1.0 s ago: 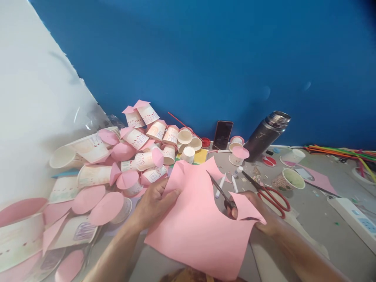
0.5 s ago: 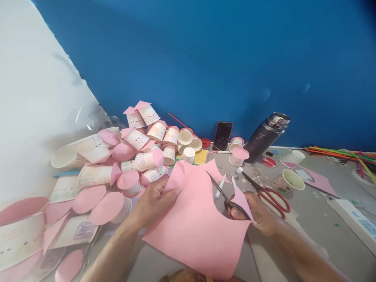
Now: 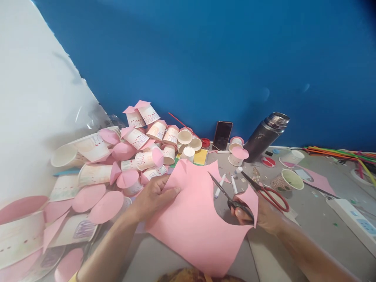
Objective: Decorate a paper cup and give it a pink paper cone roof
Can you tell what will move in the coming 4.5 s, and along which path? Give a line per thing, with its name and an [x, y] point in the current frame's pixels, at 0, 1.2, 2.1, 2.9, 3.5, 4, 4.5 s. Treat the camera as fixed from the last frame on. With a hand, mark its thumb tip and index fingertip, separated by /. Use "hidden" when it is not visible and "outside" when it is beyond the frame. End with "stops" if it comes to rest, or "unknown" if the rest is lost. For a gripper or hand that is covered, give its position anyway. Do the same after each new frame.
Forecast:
black-handled scissors: [229, 199] [233, 198] [232, 197] [233, 198] [235, 196] [236, 194] [235, 192]
left hand: [180, 190]/[177, 194] [184, 193]/[183, 196] [184, 193]/[184, 196] [183, 194]/[182, 198] [183, 195]/[176, 200] [184, 193]/[179, 198] [187, 190]/[180, 195]
right hand: [229, 214]/[241, 218] [233, 211]/[240, 215] [231, 213]/[239, 215] [231, 212]/[242, 216] [234, 209]/[245, 212] [236, 206]/[246, 209] [235, 203]/[243, 207]

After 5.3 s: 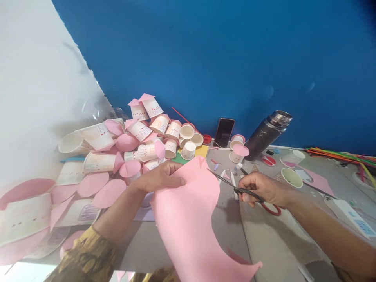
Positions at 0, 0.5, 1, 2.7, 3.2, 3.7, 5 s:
pink paper sheet: [188, 223] [186, 226] [178, 208] hidden hidden [161, 174] [166, 172]
black-handled scissors: [236, 188] [238, 191] [236, 188] [219, 203] [220, 204] [223, 206] [228, 208]
left hand: [188, 183]/[189, 185] [189, 186]/[189, 188] [186, 164]/[183, 165] unknown
right hand: [238, 200]/[246, 203] [241, 204]/[250, 205] [232, 197]/[250, 204] [216, 208]/[213, 220] [218, 209]/[217, 223] [221, 213]/[221, 227] [225, 215]/[227, 229]

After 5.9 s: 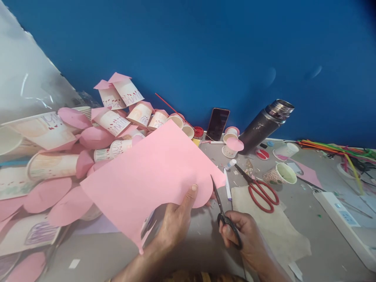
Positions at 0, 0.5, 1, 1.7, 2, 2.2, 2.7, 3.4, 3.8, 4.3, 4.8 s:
pink paper sheet: [152, 174] [154, 170] [157, 170] [160, 165] [159, 165] [160, 166] [166, 163] [170, 162] [170, 162] [172, 165] [174, 165]
black-handled scissors: [222, 214] [223, 215] [224, 215] [224, 216] [225, 217] [225, 217] [226, 219] [228, 221] stops
left hand: [199, 183]/[208, 198] [200, 185]/[209, 197] [198, 187]/[207, 193] [201, 188]/[208, 197] [201, 188]/[208, 197] [200, 189]/[209, 197] [201, 195]/[210, 206] [201, 196]/[210, 206] [199, 198]/[208, 206] [201, 202]/[209, 213] [197, 205]/[201, 207]
right hand: [221, 225]/[220, 236] [221, 227]/[221, 236] [220, 226]/[222, 237] [222, 228]/[222, 238] [222, 230]/[224, 240] [222, 231]/[225, 241] [225, 234]/[227, 241] [226, 237]/[231, 242] [227, 239]/[231, 244] [225, 240]/[232, 244] [227, 243]/[232, 245]

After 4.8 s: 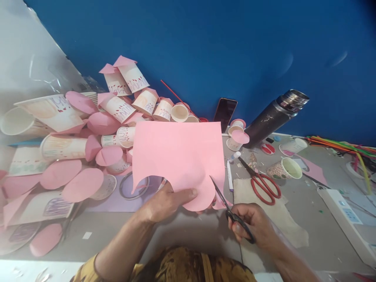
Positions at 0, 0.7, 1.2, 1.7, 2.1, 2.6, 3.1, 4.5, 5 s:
pink paper sheet: [179, 153] [183, 150] [186, 151] [197, 159] [197, 167] [197, 168] [198, 169] [204, 178] [210, 176]
black-handled scissors: [228, 210] [228, 210] [228, 212] [228, 211] [228, 213] [228, 214] [227, 214] [230, 217] [231, 214]
pink paper circle: hidden hidden hidden [194, 193] [194, 194] [194, 196] [194, 197] [193, 205] [196, 201]
left hand: [199, 191]/[203, 194] [197, 190]/[198, 187] [197, 192]/[199, 188] [194, 179]/[197, 175] [195, 178]/[195, 174] [195, 180]/[195, 180] [195, 182]/[197, 180] [196, 192]/[196, 194] [198, 189]/[200, 183]
right hand: [227, 227]/[231, 231] [227, 224]/[231, 230] [227, 228]/[232, 232] [226, 227]/[231, 233] [226, 227]/[231, 234] [226, 228]/[233, 235] [228, 229]/[233, 237] [229, 230]/[240, 240] [229, 227]/[238, 235]

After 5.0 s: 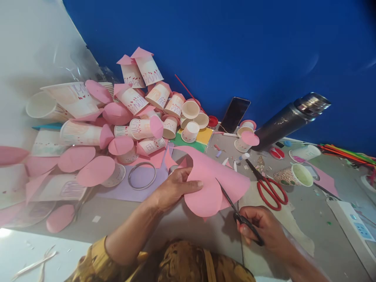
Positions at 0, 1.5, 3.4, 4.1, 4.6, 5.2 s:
pink paper sheet: [220, 174] [231, 178] [227, 180] [226, 186] [226, 187] [230, 190]
black-handled scissors: [237, 213] [235, 213] [240, 218] [248, 224] [248, 225] [245, 222]
pink paper circle: [204, 197] [205, 191] [203, 191] [204, 202] [205, 202] [206, 207]
left hand: [208, 185]/[209, 180] [209, 187]/[209, 170] [205, 189]/[204, 168] [211, 199]/[213, 182] [210, 198]/[211, 184] [210, 202]/[211, 190]
right hand: [235, 226]/[242, 234] [234, 227]/[237, 234] [247, 226]/[240, 247] [254, 241]/[261, 256] [256, 240]/[258, 254] [251, 236]/[252, 247]

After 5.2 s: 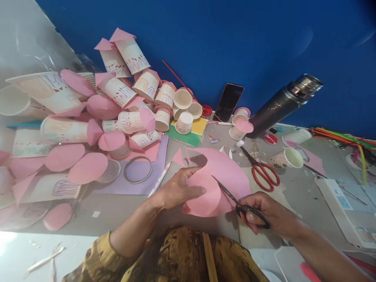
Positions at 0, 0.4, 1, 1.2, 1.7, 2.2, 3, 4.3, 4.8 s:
pink paper sheet: [224, 177] [224, 177] [227, 180] [227, 181] [225, 185] [222, 197] [224, 203] stops
pink paper circle: [203, 195] [202, 195] [203, 199] [203, 199] [203, 197] [202, 196] [200, 202] [198, 199] [198, 202]
left hand: [206, 190]/[207, 179] [207, 190]/[208, 178] [207, 195]/[209, 189] [208, 197]/[210, 190] [208, 196]/[211, 189] [207, 194]/[210, 188] [207, 201]/[209, 194] [205, 200]/[210, 191] [204, 202]/[207, 196]
right hand: [244, 217]/[246, 226] [244, 217]/[247, 226] [243, 218]/[246, 225] [244, 221]/[248, 227] [239, 217]/[246, 226] [241, 220]/[248, 228] [238, 222]/[245, 229] stops

